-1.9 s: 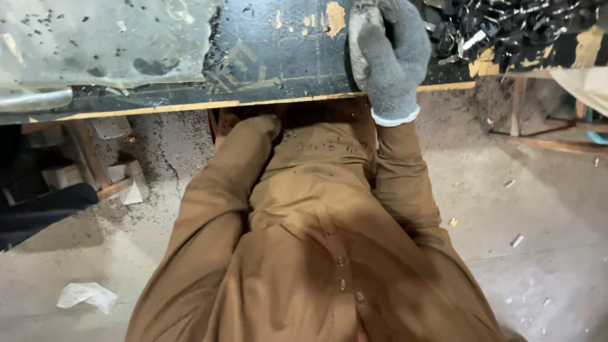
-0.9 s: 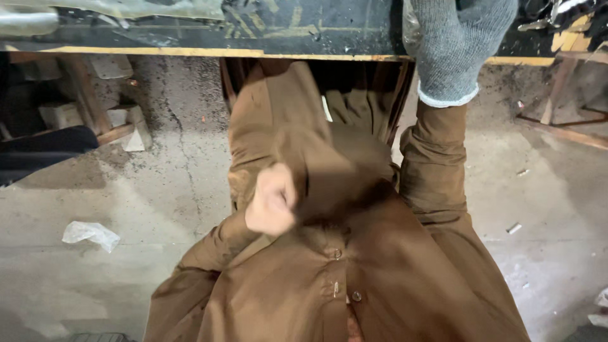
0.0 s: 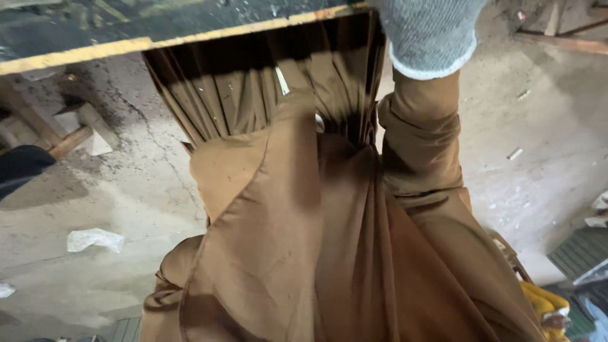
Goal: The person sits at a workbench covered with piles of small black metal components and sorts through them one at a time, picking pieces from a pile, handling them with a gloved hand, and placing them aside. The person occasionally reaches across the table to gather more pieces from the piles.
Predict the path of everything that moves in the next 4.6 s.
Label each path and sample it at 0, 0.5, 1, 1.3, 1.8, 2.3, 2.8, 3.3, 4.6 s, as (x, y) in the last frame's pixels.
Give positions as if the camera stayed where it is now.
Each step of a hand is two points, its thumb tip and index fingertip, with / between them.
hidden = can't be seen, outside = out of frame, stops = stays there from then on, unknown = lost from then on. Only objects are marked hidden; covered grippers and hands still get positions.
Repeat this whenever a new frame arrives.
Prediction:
cloth-wrapped trimming knife: hidden hidden outside outside outside outside outside outside (294, 48)
left hand: (310, 317)/(309, 324) (302, 341)/outside (280, 118)/(270, 112) outside (211, 46)/(196, 33) (190, 31)/(159, 11) unknown

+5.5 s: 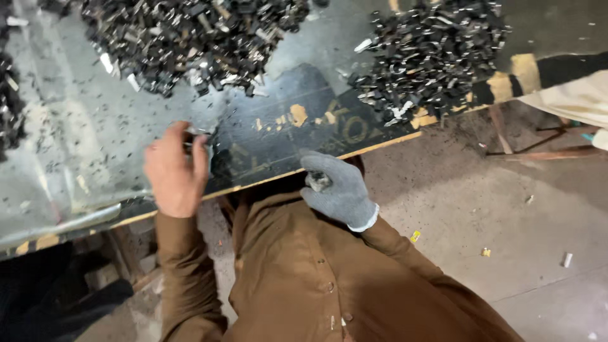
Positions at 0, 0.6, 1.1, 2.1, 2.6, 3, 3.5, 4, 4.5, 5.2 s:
cloth-wrapped trimming knife: (318, 181) (308, 191) (313, 189) (302, 127) (304, 127) (295, 127) (283, 128) (284, 133) (294, 140) (308, 150)
black-headed keys on a ring: (195, 140) (291, 195) (296, 189) (289, 116) (286, 115) (276, 115) (280, 114) (277, 122) (271, 120) (284, 165)
left hand: (203, 139)/(193, 127) (286, 206)/(288, 193) (283, 198)/(287, 186) (284, 134)/(283, 128) (286, 130)/(284, 124) (276, 137)/(276, 130) (274, 141)/(254, 111) (260, 140)/(260, 126) (265, 157)/(248, 128) (287, 173)/(283, 167)
right hand: (306, 189)/(306, 162) (299, 204)/(296, 168) (303, 198)/(296, 167) (299, 135)/(296, 114) (300, 132)/(300, 115) (278, 134)/(281, 126) (282, 143)/(283, 130) (284, 146)/(281, 127) (266, 150)/(266, 127) (285, 166)/(294, 125)

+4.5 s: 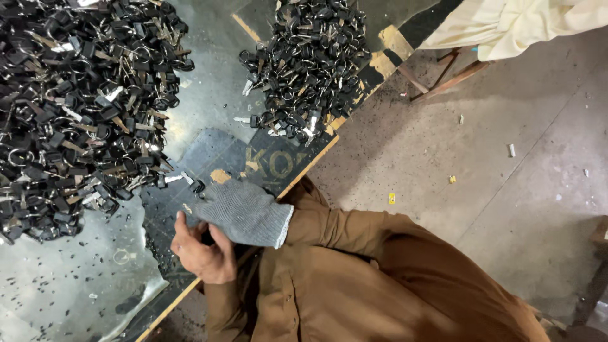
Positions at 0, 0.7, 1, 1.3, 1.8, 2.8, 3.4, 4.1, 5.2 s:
cloth-wrapped trimming knife: (225, 206) (243, 209) (240, 184) (232, 201) (218, 191) (215, 197) (223, 210) (281, 167) (233, 197)
black-headed keys on a ring: (197, 191) (230, 231) (232, 209) (206, 187) (207, 190) (199, 186) (198, 199) hidden hidden
left hand: (211, 227)/(177, 213) (237, 235)/(230, 234) (235, 224)/(230, 215) (214, 200)/(208, 193) (214, 211)/(210, 203) (203, 205)/(176, 190) (203, 212)/(182, 200) (243, 151)/(235, 106) (216, 199)/(211, 190)
right hand: (205, 226)/(193, 205) (229, 237)/(218, 193) (233, 200)/(221, 162) (233, 206)/(221, 183) (224, 210)/(213, 193) (227, 209)/(214, 195) (233, 222)/(214, 209) (272, 175)/(265, 139) (229, 201)/(221, 186)

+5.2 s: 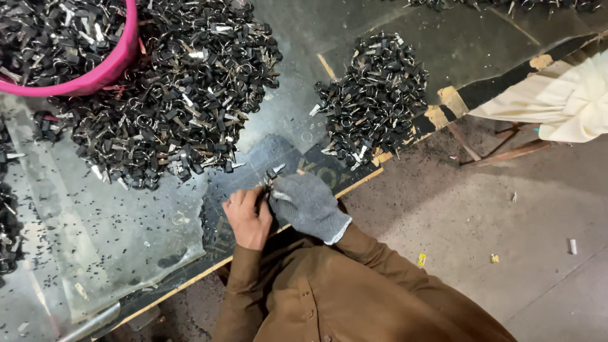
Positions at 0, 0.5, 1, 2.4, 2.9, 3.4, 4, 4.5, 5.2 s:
cloth-wrapped trimming knife: (281, 197) (271, 192) hidden hidden (272, 191) (272, 192) (272, 193) (270, 192) (266, 192)
black-headed keys on a ring: (269, 180) (267, 181) (266, 176) (263, 176) (262, 180) (262, 183) (256, 181) stops
left hand: (262, 200)/(261, 190) (262, 198)/(263, 192) (265, 196)/(263, 189) (258, 192)/(257, 182) (256, 199)/(253, 189) (256, 205)/(254, 199) (256, 198)/(252, 193) (251, 195)/(250, 192) (254, 199)/(243, 185)
right hand: (276, 200)/(275, 185) (270, 194)/(265, 188) (266, 194)/(267, 188) (280, 214)/(281, 185) (264, 198)/(262, 175) (259, 205)/(257, 183) (265, 198)/(262, 180) (255, 197)/(252, 180) (265, 202)/(260, 188)

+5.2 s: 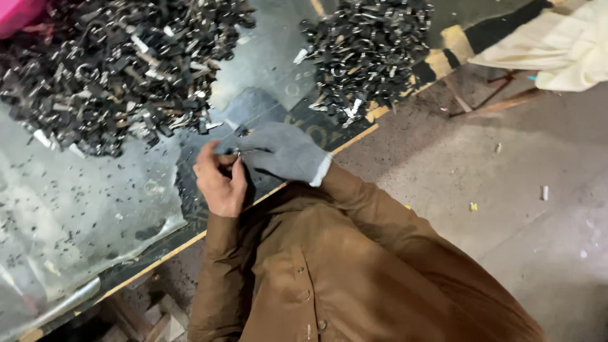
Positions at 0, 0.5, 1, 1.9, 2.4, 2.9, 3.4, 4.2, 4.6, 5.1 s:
cloth-wrapped trimming knife: (247, 152) (269, 150) (293, 147) (306, 141) (286, 158) (273, 185) (275, 156) (265, 152) (261, 149) hidden
black-headed keys on a ring: (237, 141) (234, 146) (210, 162) (280, 129) (270, 169) (257, 192) (248, 138) stops
left hand: (235, 160)/(220, 145) (241, 175)/(222, 154) (219, 154)/(212, 131) (264, 124)/(266, 118) (269, 187)/(266, 171) (247, 201)/(251, 184) (250, 151)/(247, 141) (249, 160)/(245, 151) (248, 155)/(241, 148) (245, 158)/(242, 154)
right hand: (247, 163)/(240, 148) (246, 170)/(234, 153) (294, 138)/(282, 123) (287, 161)/(296, 124) (271, 182)/(272, 147) (270, 202)/(259, 171) (276, 174)/(268, 150) (262, 166)/(254, 147) stops

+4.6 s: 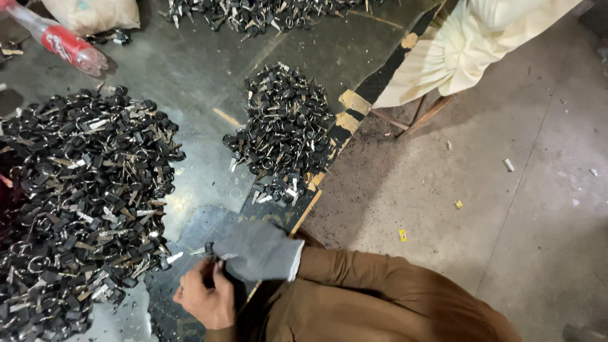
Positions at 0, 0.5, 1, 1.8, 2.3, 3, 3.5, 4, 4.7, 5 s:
cloth-wrapped trimming knife: (226, 256) hidden hidden hidden (234, 265) hidden hidden hidden (267, 218) (268, 217)
black-headed keys on a ring: (209, 254) (210, 250) (216, 251) (210, 260) (225, 285) (213, 245) (209, 269) (203, 254) (111, 236) hidden
left hand: (218, 264)/(209, 261) (217, 268)/(212, 266) (216, 263)/(188, 253) (217, 283)/(190, 277) (229, 296)/(213, 282) (216, 268)/(213, 252) (213, 278)/(211, 272) (214, 268)/(209, 262) (135, 242)/(131, 217) (230, 151)/(207, 119)
right hand: (230, 268)/(217, 257) (229, 271)/(217, 262) (241, 264)/(227, 260) (231, 282)/(214, 273) (227, 283)/(208, 261) (224, 254)/(208, 227) (220, 275)/(205, 259) (213, 264)/(204, 259) (258, 235)/(257, 195) (258, 232)/(257, 196)

